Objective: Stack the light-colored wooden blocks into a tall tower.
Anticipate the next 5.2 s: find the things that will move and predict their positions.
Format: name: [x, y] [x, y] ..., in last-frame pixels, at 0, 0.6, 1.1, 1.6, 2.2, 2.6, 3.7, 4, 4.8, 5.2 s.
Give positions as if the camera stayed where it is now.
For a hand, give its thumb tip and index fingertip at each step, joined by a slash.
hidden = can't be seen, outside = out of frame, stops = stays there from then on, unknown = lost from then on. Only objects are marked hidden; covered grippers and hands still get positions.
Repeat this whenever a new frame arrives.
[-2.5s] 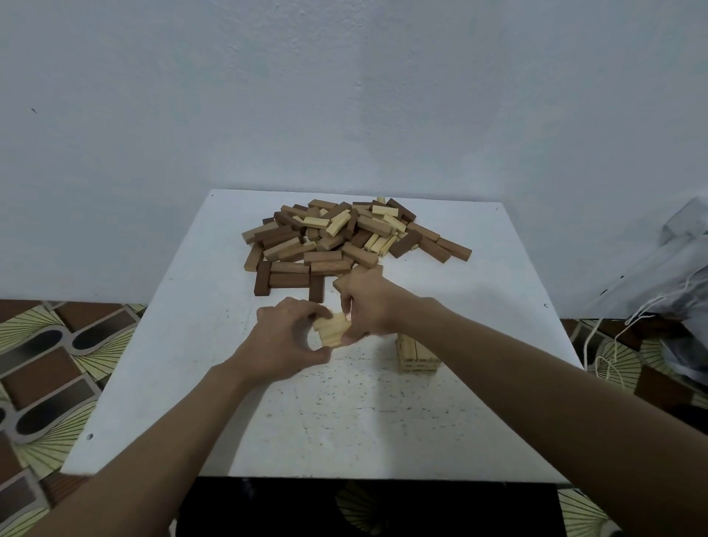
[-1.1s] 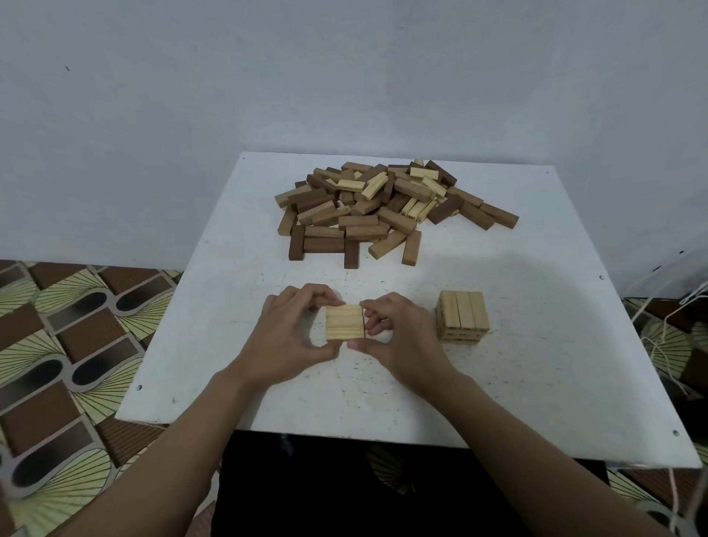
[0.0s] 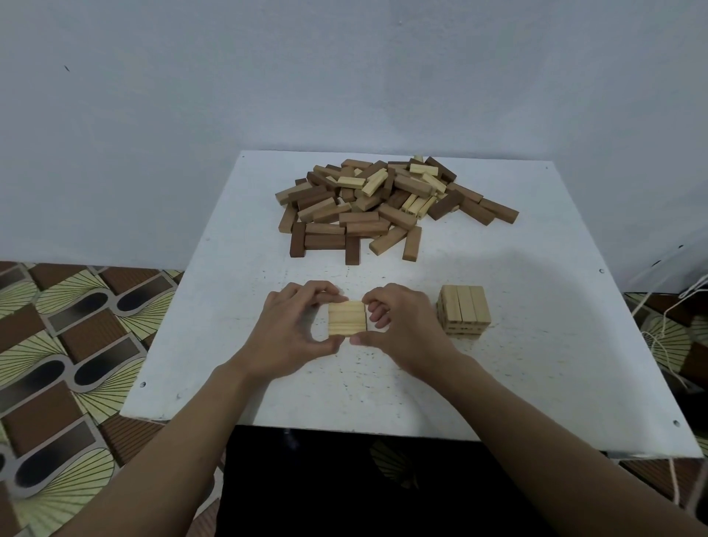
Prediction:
row of three light wooden blocks: [347, 318] [347, 317] [348, 318] [347, 318] [346, 319] [346, 319] [369, 273] [447, 268] [469, 298] [470, 297]
left hand: [344, 338]/[339, 295] [342, 338]/[338, 294] [343, 339]/[338, 295] [344, 340]/[338, 296] [343, 341]/[338, 295] [340, 341]/[339, 301] [365, 296]/[364, 262] [443, 290]/[437, 256] [469, 318]/[461, 283] [468, 323]/[458, 276]
right hand: [348, 336]/[360, 300] [349, 341]/[364, 309] [349, 339]/[364, 310] [349, 340]/[363, 309] [347, 336]/[349, 302] [346, 337]/[351, 305] [367, 298]/[374, 262] [445, 286]/[450, 249] [469, 318]/[468, 278] [472, 323]/[471, 273]

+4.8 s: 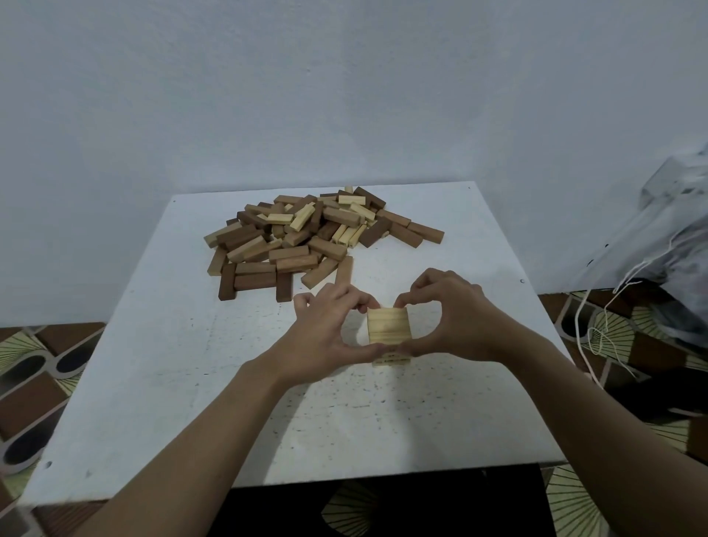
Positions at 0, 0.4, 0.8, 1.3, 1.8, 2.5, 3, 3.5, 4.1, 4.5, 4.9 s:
left hand: [389, 347]/[381, 311] [389, 352]/[379, 305] [387, 354]/[379, 309] [388, 353]/[381, 312] [374, 334]/[366, 299] [376, 365]/[369, 312] [379, 365]/[367, 312] [370, 368]/[368, 312] [370, 369]/[366, 311] [368, 369]/[368, 313] [297, 289]/[315, 279]
right hand: [392, 346]/[391, 304] [393, 351]/[392, 299] [397, 349]/[398, 303] [398, 350]/[400, 303] [426, 318]/[417, 296] [417, 347]/[411, 306] [418, 346]/[410, 307] [427, 342]/[413, 306] [420, 347]/[411, 308] [428, 341]/[413, 307] [423, 269]/[410, 278]

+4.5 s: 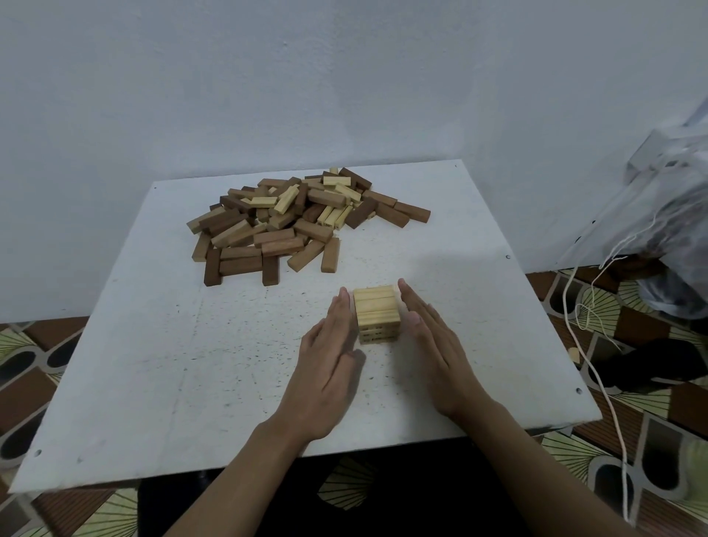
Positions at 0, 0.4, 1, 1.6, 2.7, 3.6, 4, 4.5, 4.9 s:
light wooden block: hidden hidden hidden hidden hidden [372, 249] [310, 225] [251, 322] [250, 334]
light wooden block: hidden hidden hidden [335, 223] [365, 235] [395, 239] [348, 228] [281, 326] [281, 327]
left hand: [354, 345]/[353, 290] [281, 270]/[299, 259] [271, 246]/[268, 226] [271, 248]/[267, 231] [278, 251]/[286, 241] [367, 242]/[370, 240] [315, 227]/[315, 207] [257, 315]/[251, 310] [228, 282]/[241, 285]
right hand: [413, 316]/[398, 283] [408, 246]/[395, 256] [347, 228]/[344, 223] [346, 229]/[334, 215] [357, 214]/[364, 214] [390, 240]/[398, 236] [344, 238]/[353, 228] [282, 314]/[271, 322] [289, 264]/[287, 265]

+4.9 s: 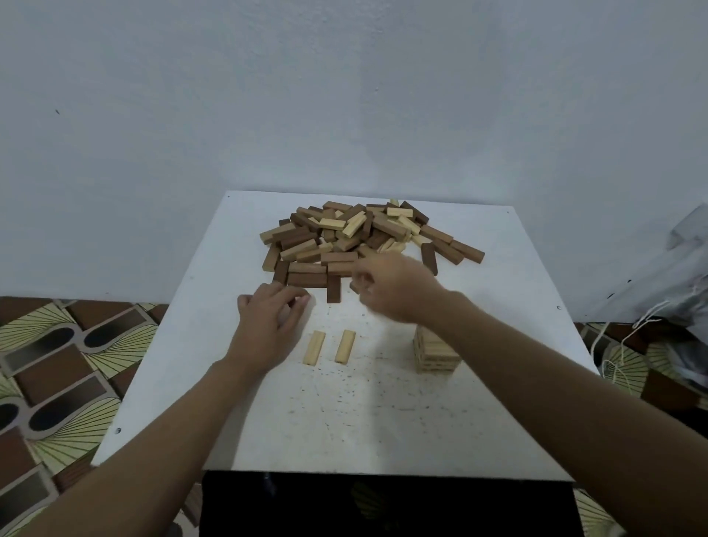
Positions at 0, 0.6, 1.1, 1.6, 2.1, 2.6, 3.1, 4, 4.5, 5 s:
light wooden block: [314, 348] [314, 348] [314, 348] [314, 348] [317, 347] [323, 343] [322, 346] [322, 344] [321, 346] [398, 303]
light wooden block: [345, 347] [345, 347] [345, 347] [345, 347] [345, 347] [335, 345] [335, 345] [333, 344] [332, 346] [415, 306]
light wooden block: [399, 259] [395, 260] [369, 311] [357, 347] [353, 346] [348, 346] [348, 344] [346, 344] [344, 345] [429, 306]
left hand: [302, 296]/[310, 300] [304, 293]/[301, 285] [317, 310]/[308, 306] [332, 324]/[309, 315] [327, 372]/[323, 323] [337, 365]/[330, 326] [333, 367]/[330, 325] [335, 363]/[332, 326] [337, 364]/[331, 332] [420, 326]/[411, 286]
right hand: [363, 288]/[361, 289] [410, 260]/[409, 257] [375, 314]/[371, 307] [365, 330]/[346, 323] [354, 361]/[341, 320] [336, 362]/[336, 324] [347, 359]/[346, 318] [335, 361]/[336, 329] [337, 362]/[336, 339] [413, 325]/[407, 285]

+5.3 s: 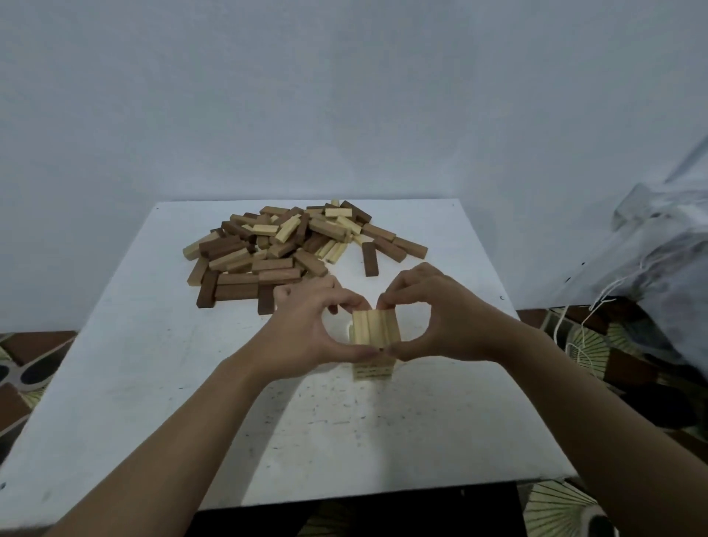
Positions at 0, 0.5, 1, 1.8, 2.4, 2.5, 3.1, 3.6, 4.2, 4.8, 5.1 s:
left hand: [383, 349]/[374, 311] [382, 359]/[371, 317] [382, 367]/[372, 323] [385, 366]/[374, 317] [373, 368]/[366, 319] [373, 367]/[366, 319] [374, 364]/[366, 305] [335, 278]/[338, 280] [336, 273]/[333, 277] [340, 267]/[332, 260] [336, 266]/[341, 257]
right hand: [378, 351]/[373, 309] [375, 358]/[369, 319] [376, 359]/[370, 319] [379, 359]/[371, 314] [384, 359]/[380, 317] [382, 359]/[379, 317] [382, 355]/[380, 313] [377, 285]/[376, 287] [359, 249]/[354, 244] [362, 228]/[359, 220] [362, 225]/[362, 228]

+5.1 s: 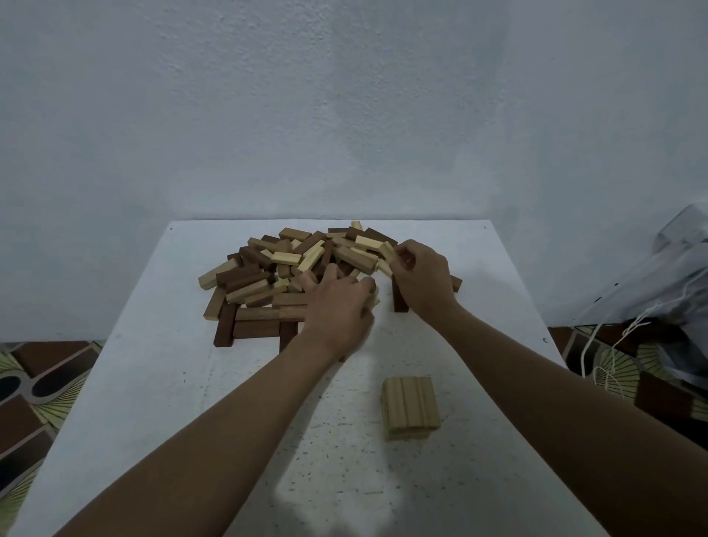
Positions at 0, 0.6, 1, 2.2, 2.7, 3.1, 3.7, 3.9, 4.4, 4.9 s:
light wooden block: hidden [262, 372] [258, 404] [258, 404] [259, 400] [259, 399] [261, 400] [258, 417] [253, 432] [253, 437]
light wooden block: [388, 254] [318, 375] [287, 393] [287, 393] [277, 392] [278, 389] [279, 392] [275, 413] [267, 432] [267, 439]
light wooden block: [311, 258] [311, 258] [311, 258] [306, 269] [303, 277] [308, 386] [293, 404] [289, 416] [282, 435] [280, 441]
left hand: [364, 302]/[369, 291] [271, 382]/[274, 363] [240, 363]/[243, 373] [281, 417]/[279, 378] [280, 414]/[280, 372] [266, 425]/[277, 362] [270, 417]/[279, 368] [278, 442]/[277, 390] [273, 466]/[269, 411] [274, 471]/[276, 420]
right hand: [392, 256]/[392, 259] [320, 372]/[311, 364] [294, 336]/[298, 342] [317, 274]/[313, 262] [319, 281]/[312, 271] [319, 373]/[301, 372] [303, 384]/[287, 377] [306, 394]/[285, 382] [294, 445]/[275, 422] [286, 434]/[276, 419]

